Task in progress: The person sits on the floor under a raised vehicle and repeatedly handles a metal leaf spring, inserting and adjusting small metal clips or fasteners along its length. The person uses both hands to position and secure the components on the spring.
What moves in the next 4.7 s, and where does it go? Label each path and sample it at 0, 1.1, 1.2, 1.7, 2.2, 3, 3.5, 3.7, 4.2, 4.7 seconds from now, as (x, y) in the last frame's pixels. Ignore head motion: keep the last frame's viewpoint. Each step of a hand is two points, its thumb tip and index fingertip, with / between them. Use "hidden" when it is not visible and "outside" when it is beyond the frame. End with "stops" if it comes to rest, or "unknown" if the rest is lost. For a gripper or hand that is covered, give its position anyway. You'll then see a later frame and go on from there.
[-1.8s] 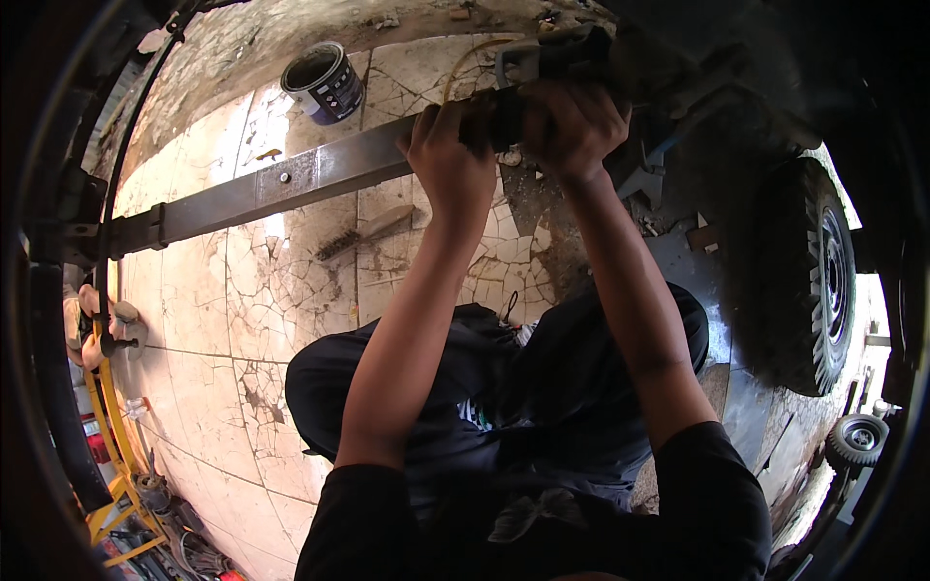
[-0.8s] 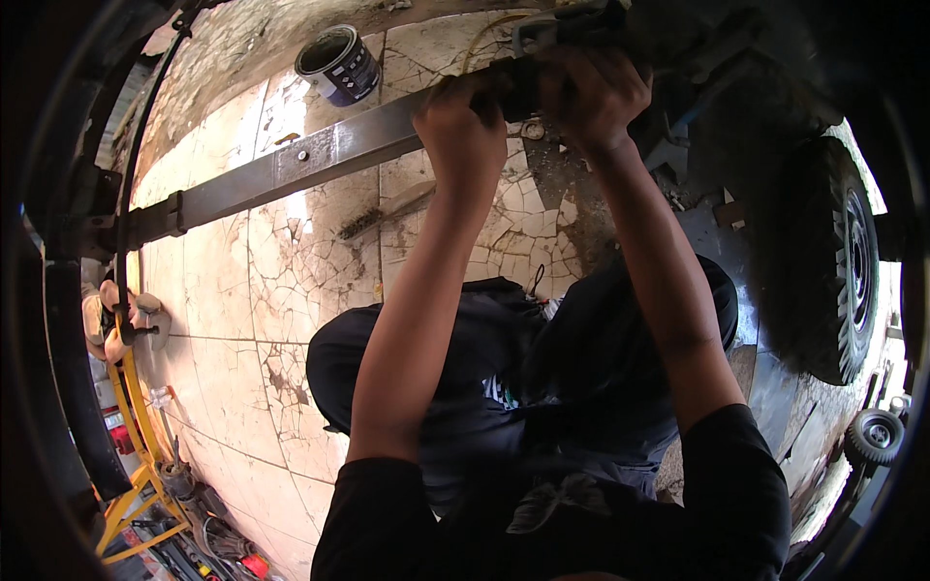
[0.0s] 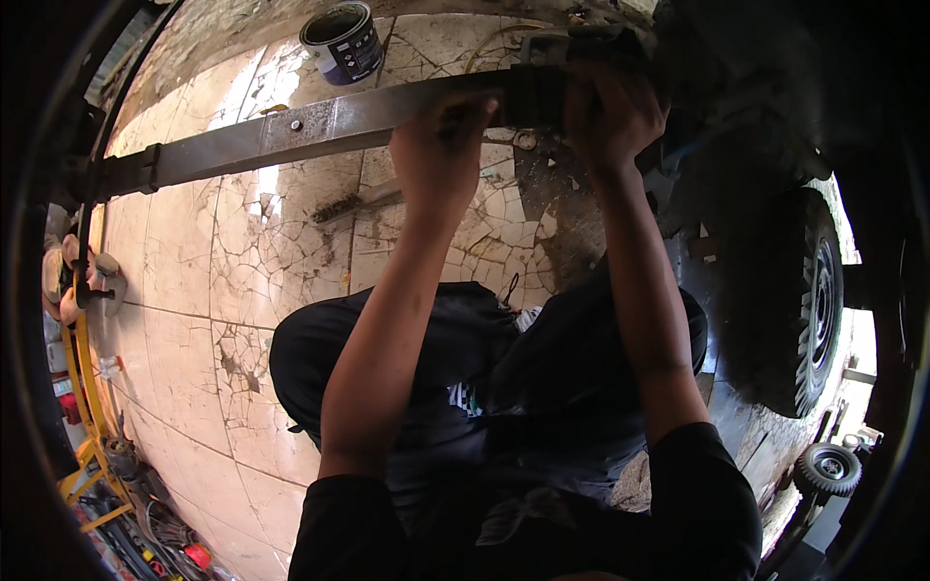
small dark curved clip: (456, 119) (465, 108) (477, 110) (482, 101) (492, 99) (489, 109) (494, 111) (492, 108) (499, 106) (497, 117)
left hand: (489, 102)/(482, 100) (491, 92)/(478, 69) (503, 94)/(500, 71) (505, 91)/(512, 66) (504, 94)/(520, 74) (499, 102)/(519, 85) (505, 115)/(507, 93) (500, 99)/(511, 84) (507, 110)/(511, 90) (514, 128)/(521, 110)

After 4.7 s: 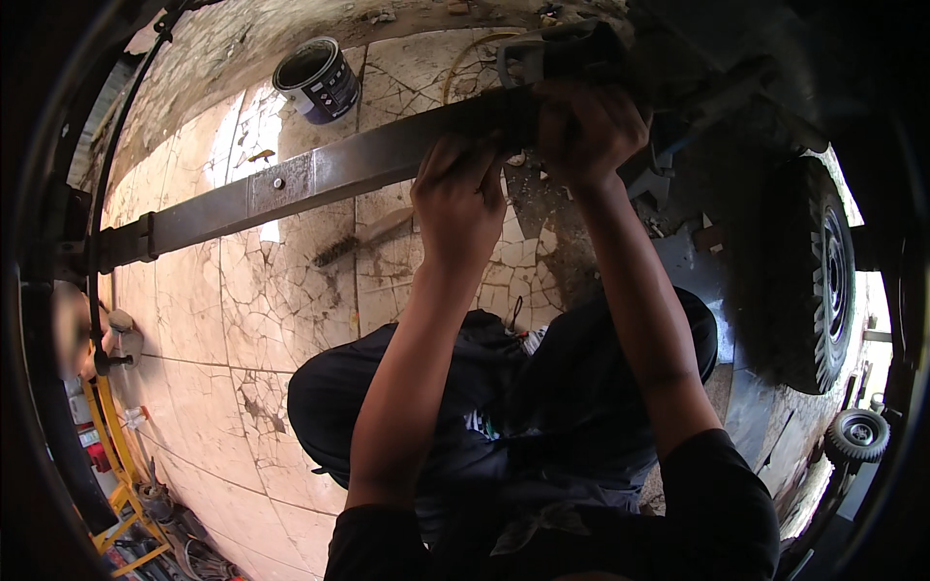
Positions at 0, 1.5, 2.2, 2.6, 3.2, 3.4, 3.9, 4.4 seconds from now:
small dark curved clip: (474, 148) (483, 122) (488, 125) (488, 129) (484, 134) (483, 140) (475, 139) (471, 136)
left hand: (493, 156)/(497, 137) (478, 122)/(490, 104) (482, 121)/(493, 101) (484, 116)/(496, 100) (482, 119)/(494, 108) (485, 127)/(495, 117) (474, 126)/(486, 112) (470, 123)/(479, 113)

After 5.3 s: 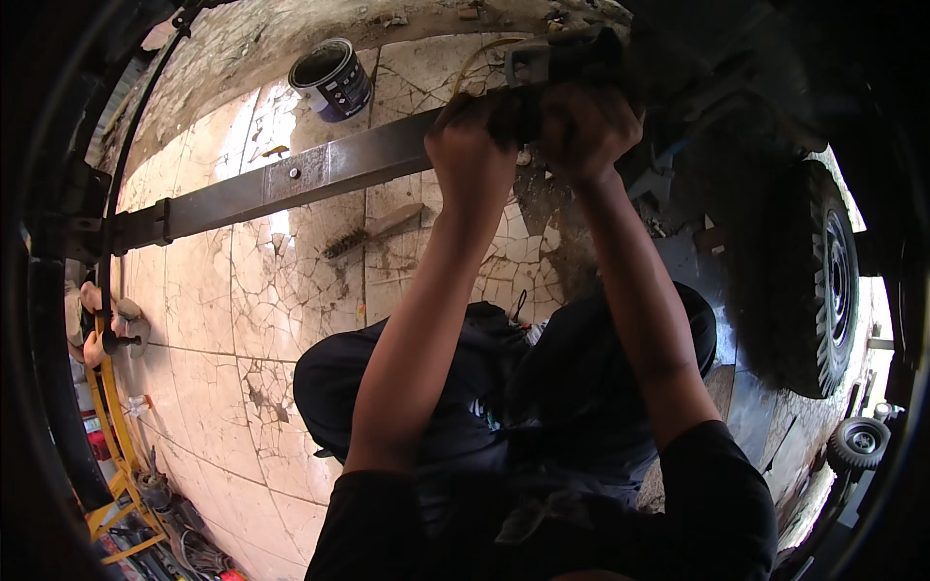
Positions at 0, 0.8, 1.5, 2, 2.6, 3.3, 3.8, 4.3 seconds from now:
small dark curved clip: (501, 122) (498, 122) (494, 131) (498, 122) (493, 121) (474, 120) (491, 143) (483, 141)
left hand: (501, 112)/(511, 96) (495, 116)/(506, 105) (494, 134)/(505, 121) (494, 114)/(506, 98) (494, 106)/(501, 96) (482, 110)/(475, 102) (494, 142)/(491, 133) (479, 132)/(484, 120)

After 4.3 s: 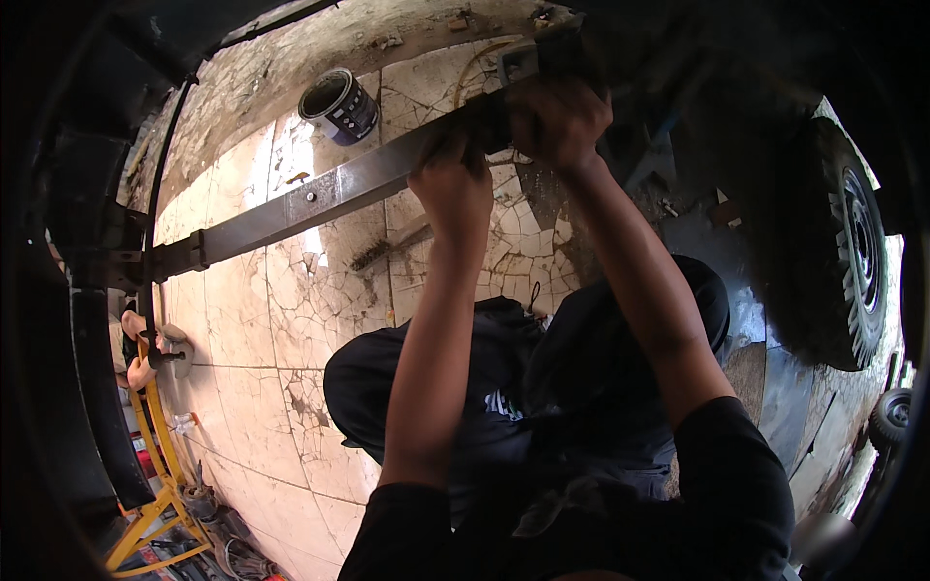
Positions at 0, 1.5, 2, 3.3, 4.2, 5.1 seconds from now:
small dark curved clip: (471, 147) (481, 190) (498, 192) (481, 145) (472, 133) (476, 127)
left hand: (467, 140)/(468, 128) (487, 194)/(493, 180) (494, 187)/(496, 170) (477, 145)/(466, 115) (467, 140)/(459, 108) (471, 136)/(459, 103)
right hand: (522, 100)/(517, 100) (506, 194)/(507, 182) (506, 192)/(507, 169) (504, 142)/(524, 141) (488, 122)/(489, 119) (493, 120)/(498, 121)

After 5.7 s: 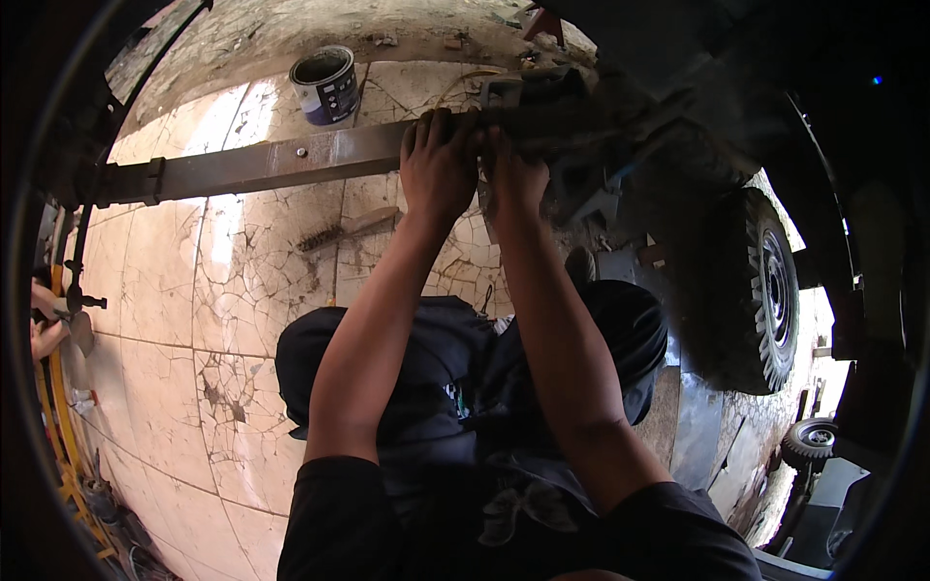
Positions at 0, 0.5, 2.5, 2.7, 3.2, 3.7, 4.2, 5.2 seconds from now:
left hand: (474, 136)/(471, 108) (461, 130)/(455, 124) (479, 133)/(482, 123) (477, 136)/(476, 127) (482, 129)/(483, 117) (483, 130)/(485, 119) (484, 132)/(488, 121) (472, 130)/(479, 120)
right hand: (492, 125)/(496, 129) (495, 127)/(478, 145) (426, 266)/(420, 241) (427, 251)/(428, 227) (416, 246)/(414, 226) (424, 241)/(418, 215) (492, 188)/(492, 171) (520, 105)/(525, 107)

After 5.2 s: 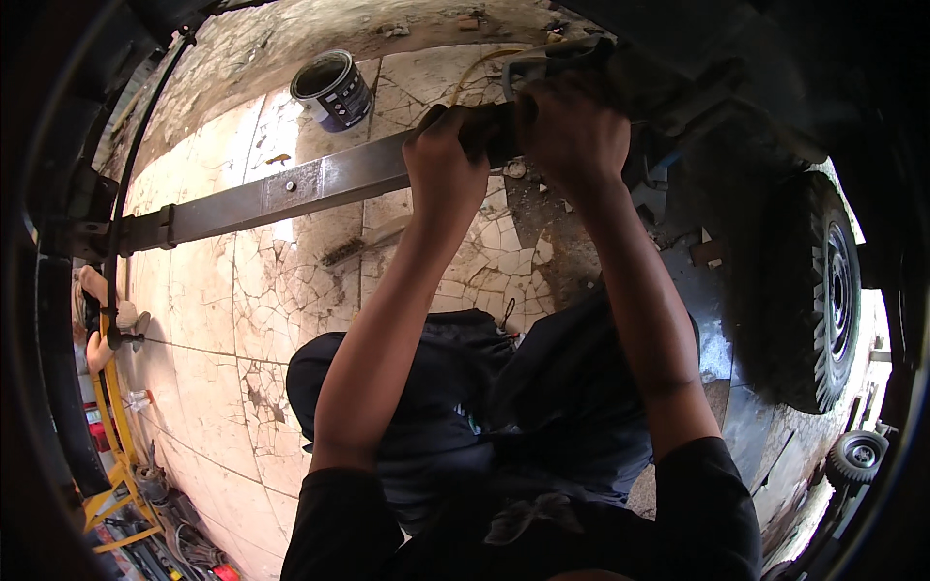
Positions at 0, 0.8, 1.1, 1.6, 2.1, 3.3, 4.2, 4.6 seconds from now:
small dark curved clip: (477, 135) (455, 161) (461, 157) (471, 168) (463, 143) (456, 141) (459, 159) (463, 134)
left hand: (471, 133)/(477, 122) (460, 153)/(462, 143) (478, 150)/(471, 144) (477, 157)/(474, 154) (471, 133)/(463, 127) (460, 139)/(453, 138) (474, 149)/(469, 137) (471, 133)/(473, 122)

